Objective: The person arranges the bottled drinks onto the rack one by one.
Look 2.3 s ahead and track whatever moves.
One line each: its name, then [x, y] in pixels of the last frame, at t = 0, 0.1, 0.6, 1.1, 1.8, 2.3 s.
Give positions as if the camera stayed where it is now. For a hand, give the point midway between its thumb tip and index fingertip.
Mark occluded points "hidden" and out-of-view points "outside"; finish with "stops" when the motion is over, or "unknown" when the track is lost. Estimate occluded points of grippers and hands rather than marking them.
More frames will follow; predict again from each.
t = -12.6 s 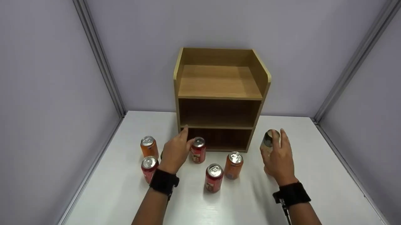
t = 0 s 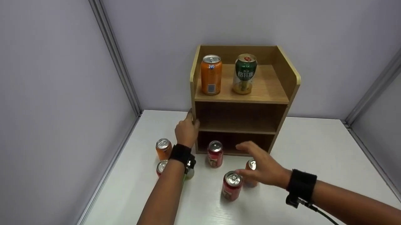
red soda can: [232, 186] [232, 186] [232, 185] [232, 186] [237, 194] [248, 151]
right hand: [236, 157] [234, 165] [229, 178] [228, 181] [232, 189] [243, 147]

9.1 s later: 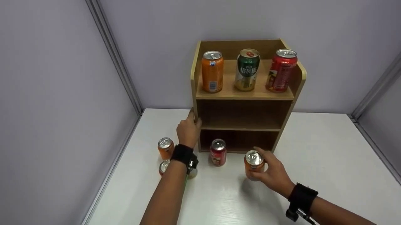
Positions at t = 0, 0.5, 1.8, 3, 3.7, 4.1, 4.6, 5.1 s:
orange soda can: [254, 165] [246, 137] [214, 112] stops
right hand: [252, 158] [246, 133] [213, 104] [212, 103] [218, 104] [226, 114] [233, 133] [227, 146]

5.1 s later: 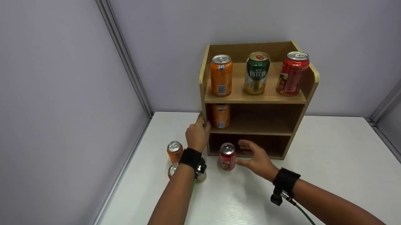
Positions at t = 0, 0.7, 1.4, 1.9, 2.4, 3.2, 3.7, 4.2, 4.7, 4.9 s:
red soda can: [227, 156] [227, 156] [228, 156] [233, 171] [235, 184] [254, 139] [255, 126] [254, 118] stops
right hand: [237, 150] [230, 150] [228, 152] [230, 167] [231, 179] [250, 133] [252, 119] [251, 112] [253, 108] [253, 106]

